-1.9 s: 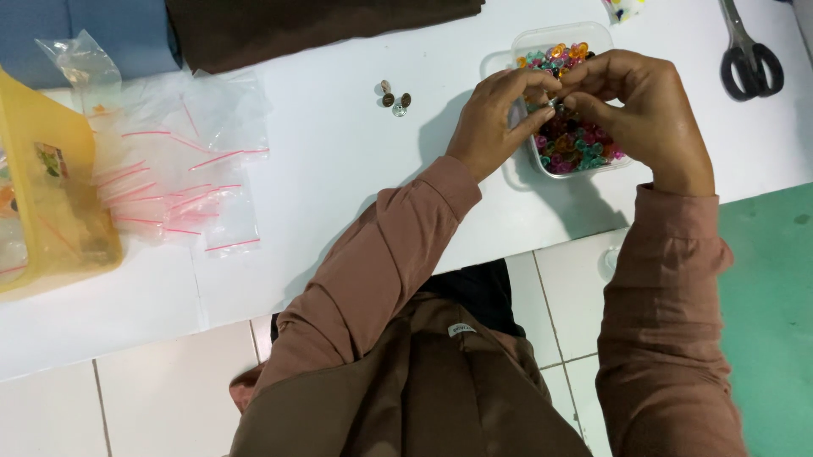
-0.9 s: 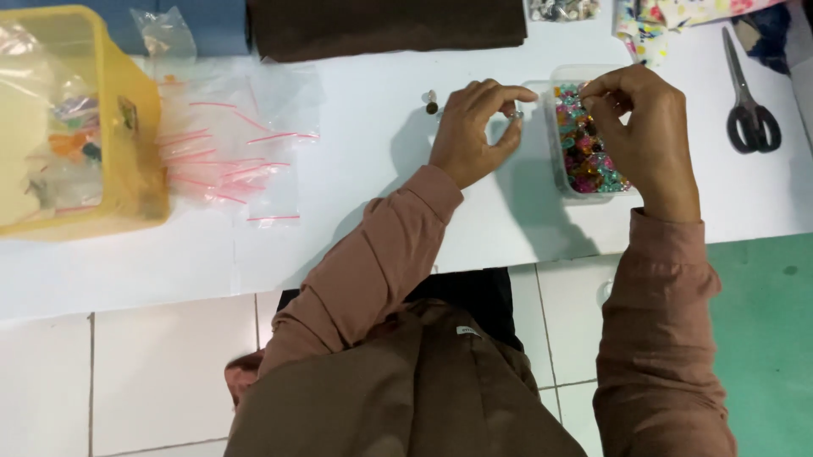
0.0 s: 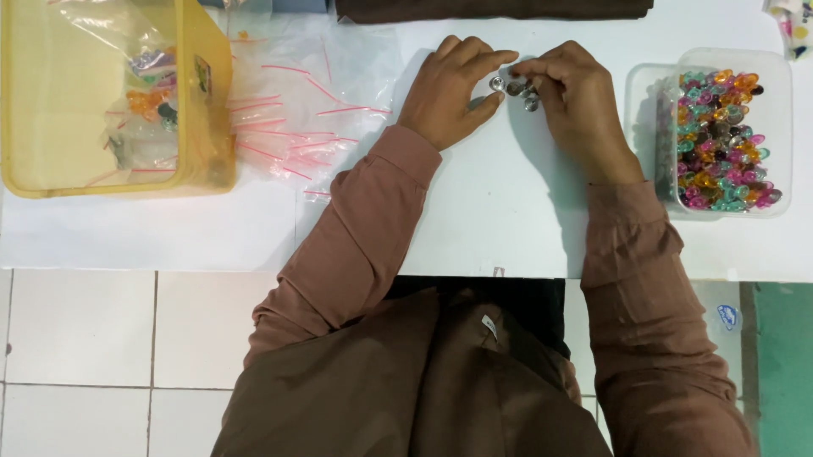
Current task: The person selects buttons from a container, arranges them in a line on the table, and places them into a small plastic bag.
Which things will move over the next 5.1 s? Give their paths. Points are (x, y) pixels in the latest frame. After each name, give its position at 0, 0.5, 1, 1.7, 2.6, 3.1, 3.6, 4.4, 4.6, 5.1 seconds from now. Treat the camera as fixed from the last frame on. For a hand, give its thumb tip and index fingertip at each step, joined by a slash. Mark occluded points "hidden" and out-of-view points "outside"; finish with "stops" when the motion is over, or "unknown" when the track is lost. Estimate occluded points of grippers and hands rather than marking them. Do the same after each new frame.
clear silvery button: (497, 84) (498, 84) (504, 101) (508, 100) (515, 90) (503, 86) (507, 106) (507, 106) (507, 106) (509, 100)
round silvery button: (518, 79) (516, 76) (531, 88) (529, 86) (543, 90) (535, 93) (543, 96) (556, 90) (563, 94) (563, 94)
dark-backed silvery button: (532, 95) (532, 89) (543, 103) (533, 110) (533, 110) (533, 110) (531, 96) (543, 91) (546, 90) (557, 87)
left hand: (498, 96)/(515, 57) (498, 105)/(519, 64) (499, 111)/(529, 62) (506, 96)/(520, 73) (523, 96)/(527, 85) (504, 93)/(514, 86) (502, 84)/(514, 74) (526, 111)/(539, 85) (515, 111)/(525, 78) (506, 101)/(516, 77)
right hand: (539, 75)/(514, 66) (515, 91)/(513, 83) (548, 93)/(540, 82) (544, 102)/(540, 98) (549, 95)/(541, 72) (540, 87)/(537, 83) (523, 96)/(521, 87) (551, 90)/(542, 70) (542, 92)/(534, 74) (534, 91)/(535, 69)

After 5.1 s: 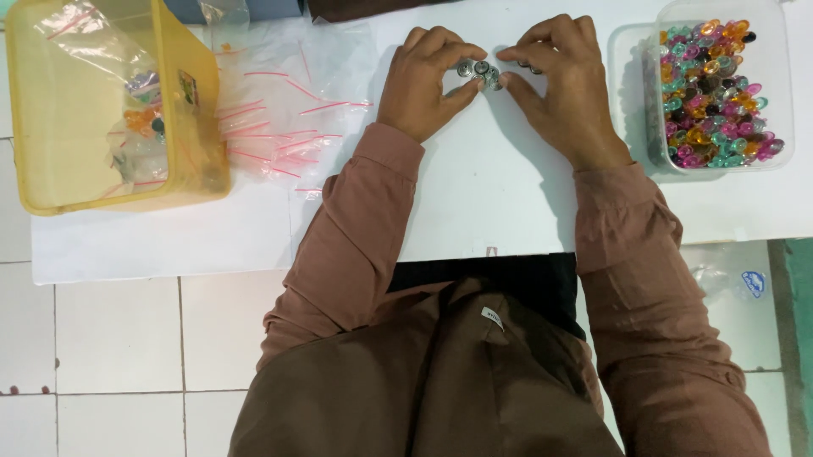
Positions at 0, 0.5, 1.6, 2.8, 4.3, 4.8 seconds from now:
small clear zip bag: (319, 163) (319, 163) (319, 163) (314, 120) (420, 43) (407, 56)
clear silvery button: (479, 83) (462, 73) (470, 75) (437, 88) hidden hidden
round silvery button: (535, 69) hidden (529, 65) (518, 52) stops
round silvery button: (464, 67) hidden (464, 85) stops
dark-backed silvery button: (523, 63) (506, 74) (510, 66) (480, 77) stops
left hand: (479, 84)/(485, 59) (460, 79)/(477, 64) (469, 76)/(483, 51) (354, 166)/(299, 85) (401, 43)/(409, 41) (407, 66)/(384, 61)
right hand: (502, 71)/(499, 49) (495, 77)/(491, 57) (526, 72)/(506, 50) (340, 120)/(316, 77) (423, 31)/(421, 13) (415, 50)/(411, 59)

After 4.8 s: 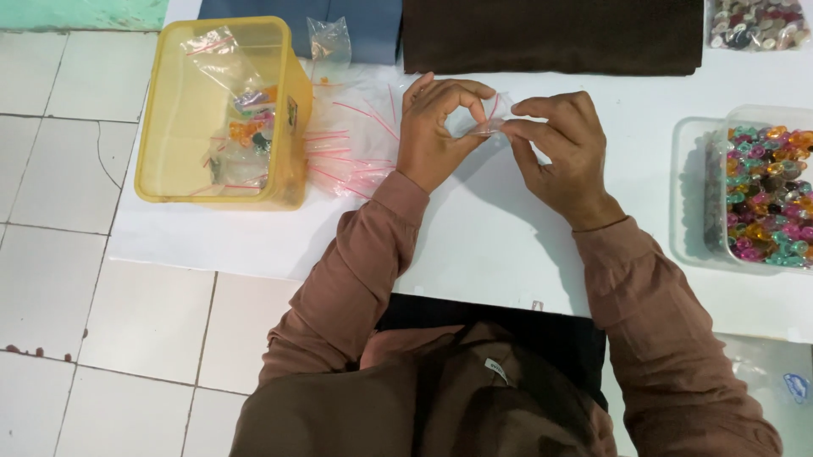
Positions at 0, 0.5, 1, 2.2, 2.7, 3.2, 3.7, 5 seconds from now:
small clear zip bag: (493, 119) (485, 129) (494, 134) (523, 122) (522, 123) (521, 127) (499, 99) (519, 123)
left hand: (494, 129)/(477, 123) (486, 142)/(499, 97) (509, 142)/(509, 100) (547, 134)/(539, 92) (546, 134)/(541, 96) (547, 139)/(539, 102) (514, 96)/(506, 65) (542, 137)/(535, 112)
right hand: (511, 120)/(507, 128) (486, 153)/(486, 137) (494, 142)/(493, 123) (562, 136)/(547, 137) (577, 103)/(573, 91) (552, 109)/(533, 103) (533, 153)/(518, 124) (554, 108)/(517, 102)

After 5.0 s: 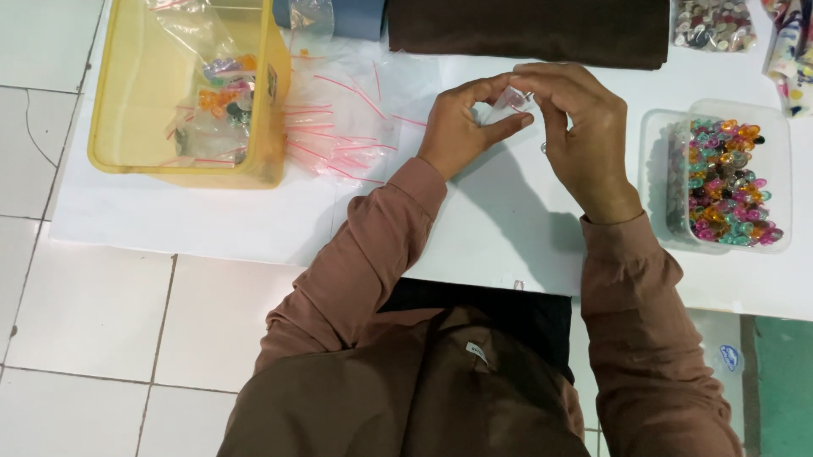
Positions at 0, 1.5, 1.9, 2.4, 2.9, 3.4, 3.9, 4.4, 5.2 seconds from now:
small clear zip bag: (503, 107) (501, 105) (503, 116) (509, 116) (509, 118) (506, 113) (490, 100) (479, 103) (538, 86)
left hand: (528, 119)/(521, 94) (501, 91)/(525, 70) (512, 95)/(521, 66) (513, 96)/(511, 100) (513, 96)/(510, 107) (493, 82)/(513, 84) (470, 59)/(479, 38) (477, 77)/(474, 44) (507, 110)/(511, 91)
right hand: (545, 88)/(511, 79) (537, 82)/(537, 59) (511, 105)/(519, 78) (522, 98)/(523, 97) (524, 96)/(526, 107) (520, 102)/(521, 98) (488, 122)/(491, 124) (499, 122)/(490, 125) (528, 97)/(539, 78)

